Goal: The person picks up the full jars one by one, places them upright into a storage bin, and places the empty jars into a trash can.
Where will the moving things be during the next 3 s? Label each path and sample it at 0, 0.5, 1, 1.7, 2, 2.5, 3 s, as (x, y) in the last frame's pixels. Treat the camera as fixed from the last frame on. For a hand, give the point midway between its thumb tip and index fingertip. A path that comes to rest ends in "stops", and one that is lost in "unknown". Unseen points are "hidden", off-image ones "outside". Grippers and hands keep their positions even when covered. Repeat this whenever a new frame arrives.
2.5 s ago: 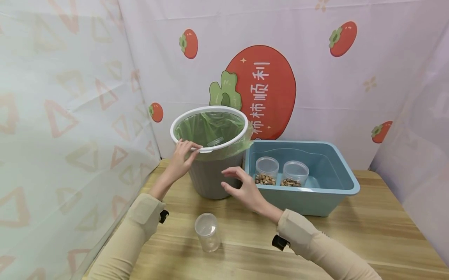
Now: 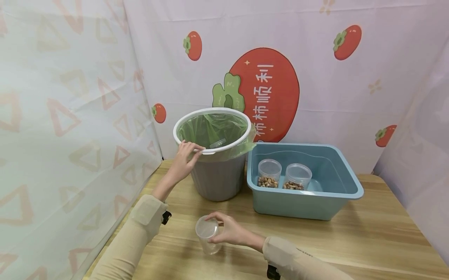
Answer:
empty clear plastic jar with lid: (209, 235) (212, 231) (222, 217) (232, 189) (238, 176) (242, 149) (238, 125)
right hand: (206, 232) (211, 224) (223, 207) (238, 178) (247, 162) (255, 132) (251, 110)

